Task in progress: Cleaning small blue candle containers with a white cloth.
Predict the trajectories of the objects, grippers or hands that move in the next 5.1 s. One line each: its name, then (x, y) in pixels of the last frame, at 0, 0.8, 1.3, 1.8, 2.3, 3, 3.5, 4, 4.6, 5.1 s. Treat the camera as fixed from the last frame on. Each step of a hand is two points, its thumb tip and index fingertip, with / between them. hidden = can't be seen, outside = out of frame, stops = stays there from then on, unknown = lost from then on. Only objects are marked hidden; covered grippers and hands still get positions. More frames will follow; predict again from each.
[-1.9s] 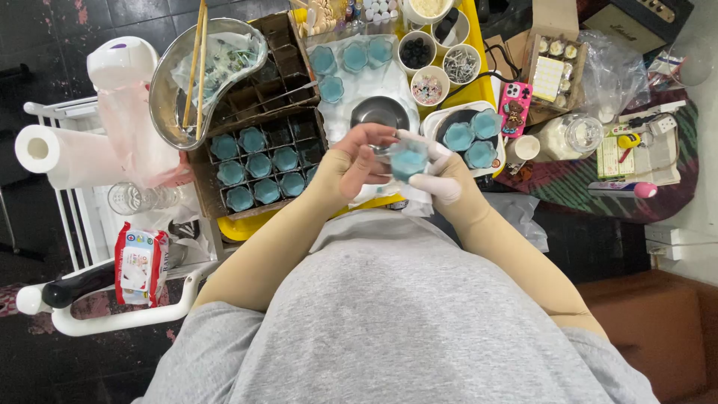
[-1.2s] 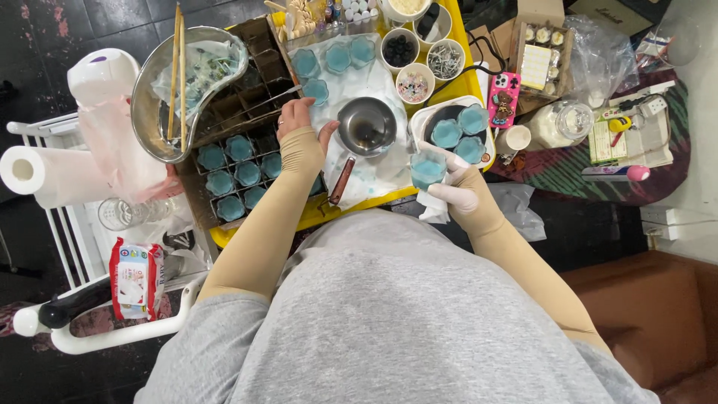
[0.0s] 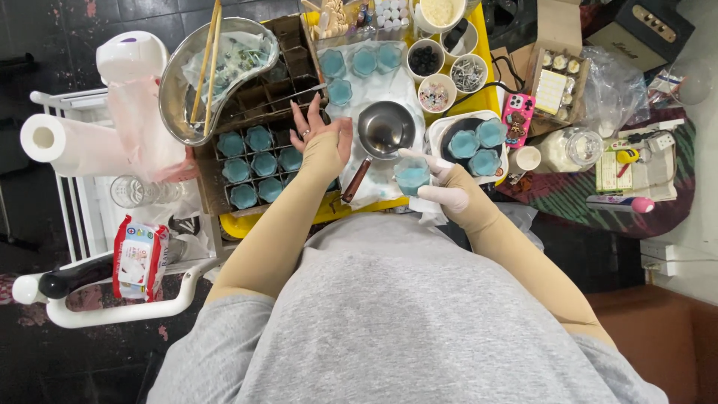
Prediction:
small blue flower-shaped candle container: (412, 174) (414, 180) (414, 183) (403, 177) (390, 171) (385, 170) (386, 150) (396, 156) (375, 163) (397, 182)
white wiping cloth: (427, 209) (428, 213) (428, 215) (421, 183) (418, 178) (423, 172) (416, 159) (415, 147) (420, 167) (409, 169)
left hand: (351, 127)/(350, 128) (337, 126)/(345, 107) (344, 140)/(352, 126) (390, 214)/(396, 152) (395, 194)/(375, 135) (389, 191)/(374, 123) (397, 175)/(350, 107) (393, 184)/(363, 97) (374, 191)/(347, 103) (392, 201)/(399, 165)
right hand: (421, 195)/(400, 155) (421, 200)/(407, 159) (421, 201)/(405, 162) (409, 203)/(401, 137) (397, 193)/(403, 131) (420, 167)/(414, 126) (416, 170)/(436, 122) (405, 196)/(403, 199) (448, 160)/(468, 119) (416, 164)/(394, 148)

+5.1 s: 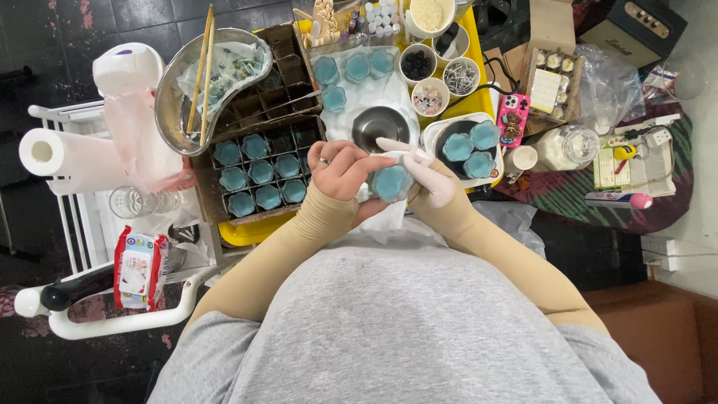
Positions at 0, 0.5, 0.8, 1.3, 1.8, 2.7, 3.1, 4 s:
small blue flower-shaped candle container: (390, 182) (360, 152) (370, 174) (371, 158) (378, 168) (379, 158) (375, 160) (383, 158)
white wiping cloth: (402, 168) (411, 183) (416, 174) (396, 165) (394, 179) (395, 177) (430, 187) (393, 196)
left hand: (387, 201)/(391, 164) (359, 172)/(352, 136) (366, 196)/(372, 157) (377, 174)/(370, 142) (376, 185)/(380, 158) (378, 169)/(377, 142) (369, 166)/(375, 140) (386, 176)/(380, 140)
right hand: (409, 163)/(386, 147) (424, 161)/(411, 135) (427, 156)/(419, 148) (408, 180)/(399, 168) (410, 194)/(402, 196) (411, 200)/(392, 196) (444, 177)/(433, 173) (410, 206)/(407, 208)

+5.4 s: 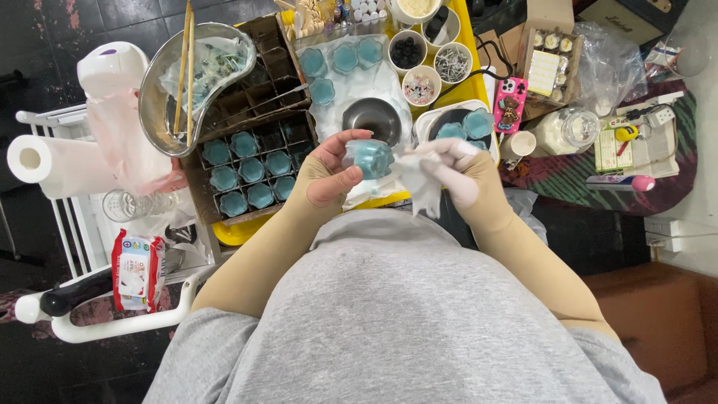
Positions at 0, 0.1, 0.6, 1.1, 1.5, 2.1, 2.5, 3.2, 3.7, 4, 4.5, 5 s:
small blue flower-shaped candle container: (369, 158) (370, 161) (377, 171) (370, 161) (372, 154) (362, 135) (374, 148) (361, 161) (368, 146) (376, 156) (373, 156) (356, 159)
white wiping cloth: (418, 180) (424, 163) (400, 179) (417, 172) (402, 175) (389, 170) (418, 146) (403, 171) (387, 173) (393, 174) (397, 161) (392, 180)
left hand: (360, 172)/(366, 134) (362, 180)/(368, 138) (377, 199)/(371, 151) (381, 188)/(343, 104) (388, 182)/(351, 113) (362, 145)/(312, 90) (367, 151)/(341, 98) (357, 178)/(335, 114) (363, 167)/(336, 123) (390, 179)/(356, 131) (382, 171)/(327, 104) (337, 163)/(322, 104)
right hand: (428, 161)/(418, 153) (441, 151)/(433, 134) (408, 186)/(397, 176) (437, 156)/(427, 136) (420, 153)/(406, 126) (414, 181)/(404, 143) (431, 155)/(450, 106) (419, 158)/(419, 115) (406, 165)/(401, 124) (407, 170)/(408, 124) (411, 177)/(417, 131) (393, 212)/(369, 193)

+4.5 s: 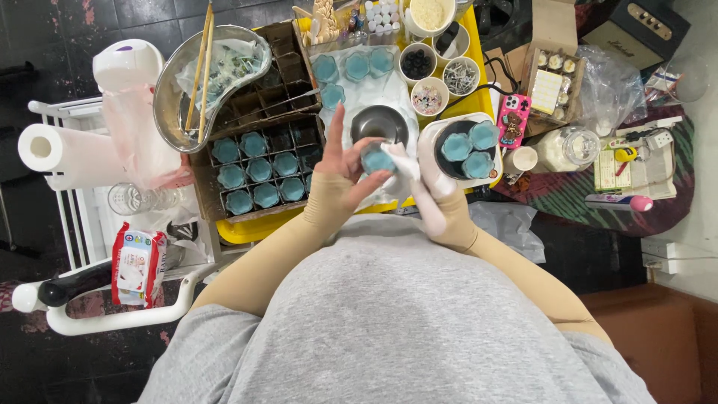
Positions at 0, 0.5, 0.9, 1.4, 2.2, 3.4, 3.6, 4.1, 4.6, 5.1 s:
small blue flower-shaped candle container: (378, 160) (361, 163) (365, 164) (375, 164) (377, 171) (360, 116) (363, 116) (355, 106) (366, 77) (361, 80)
white wiping cloth: (402, 166) (396, 184) (418, 191) (402, 210) (405, 208) (442, 209) (447, 212) (416, 192) (437, 195) (438, 191)
left hand: (386, 176)/(335, 107) (343, 165)/(330, 108) (370, 192)/(335, 116) (379, 190)/(351, 119) (385, 196)/(378, 141) (357, 117)/(337, 79) (360, 117)/(339, 79) (359, 123)/(338, 73) (368, 96)/(364, 45) (360, 101)/(350, 47)
right hand: (414, 182)/(423, 137) (395, 216)/(373, 196) (431, 185)/(408, 156) (414, 200)/(392, 156) (415, 200)/(388, 163) (400, 187)/(403, 147) (405, 194)/(407, 151) (421, 183)/(413, 145) (451, 177)/(434, 154) (448, 177)/(430, 156)

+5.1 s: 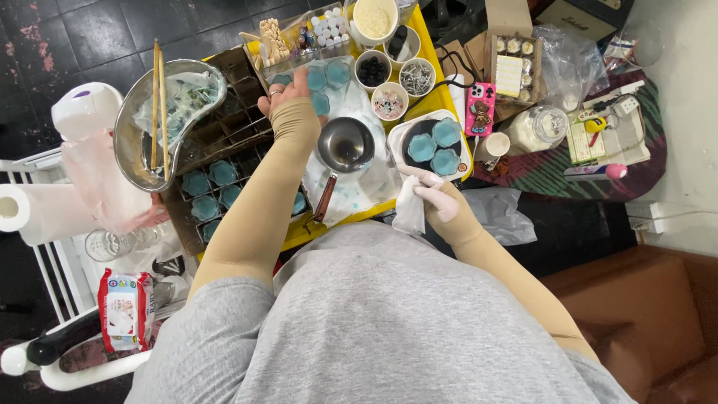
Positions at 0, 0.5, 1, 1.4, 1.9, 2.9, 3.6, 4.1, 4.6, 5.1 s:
white wiping cloth: (409, 205) (399, 192) (373, 192) (376, 195) (380, 189) (360, 226) (369, 220) (355, 220) (392, 210) (365, 203)
small blue flower-shaped candle container: (297, 203) (297, 203) (297, 203) (288, 202) (277, 200) (308, 187) (328, 184) (329, 185) (300, 189) (298, 138)
left hand: (324, 122)/(304, 71) (288, 164)/(270, 150) (307, 205)/(281, 195) (305, 205)/(282, 194) (298, 209)/(270, 195) (307, 184)/(310, 156) (321, 180)/(330, 158) (320, 180)/(333, 157) (296, 183)/(316, 154) (297, 135)/(301, 121)
right hand: (417, 190)/(397, 171) (407, 174)/(389, 154) (378, 173)/(357, 158) (386, 180)/(372, 176) (390, 174)/(373, 165) (370, 219)/(356, 160) (366, 214)/(351, 163) (363, 215)/(358, 156) (397, 188)/(359, 152) (371, 198)/(376, 146)

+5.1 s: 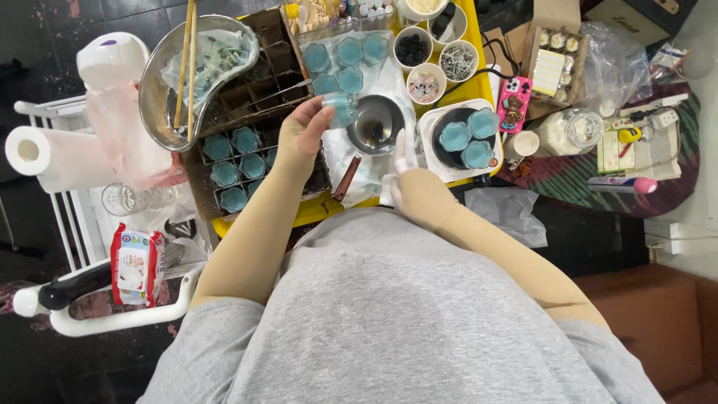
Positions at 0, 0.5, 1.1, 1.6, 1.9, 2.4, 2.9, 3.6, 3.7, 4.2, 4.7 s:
white wiping cloth: (389, 189) (387, 188) (405, 182) (395, 205) (396, 205) (406, 206) (405, 210) (399, 210) (402, 214) (394, 199) (383, 196)
small blue flower-shaped candle container: (339, 110) (360, 100) (363, 119) (369, 145) (369, 146) (374, 151) (373, 151) (377, 150) (377, 151) (353, 120) (364, 131)
left hand: (330, 110)/(334, 96) (351, 97)/(351, 89) (349, 116)/(359, 103) (360, 169)/(358, 128) (365, 170)/(358, 134) (368, 172)/(367, 145) (365, 173)/(371, 151) (370, 175)/(373, 144) (372, 174)/(373, 144) (353, 136)/(344, 107) (362, 147)/(356, 118)
right hand: (395, 184)/(408, 131) (387, 183)/(403, 136) (409, 176)/(419, 128) (395, 199)/(388, 132) (397, 197)/(387, 136) (411, 193)/(388, 145) (406, 199)/(388, 143) (399, 195)/(392, 140) (398, 199)/(385, 144) (391, 190)/(408, 140) (373, 192)/(411, 141)

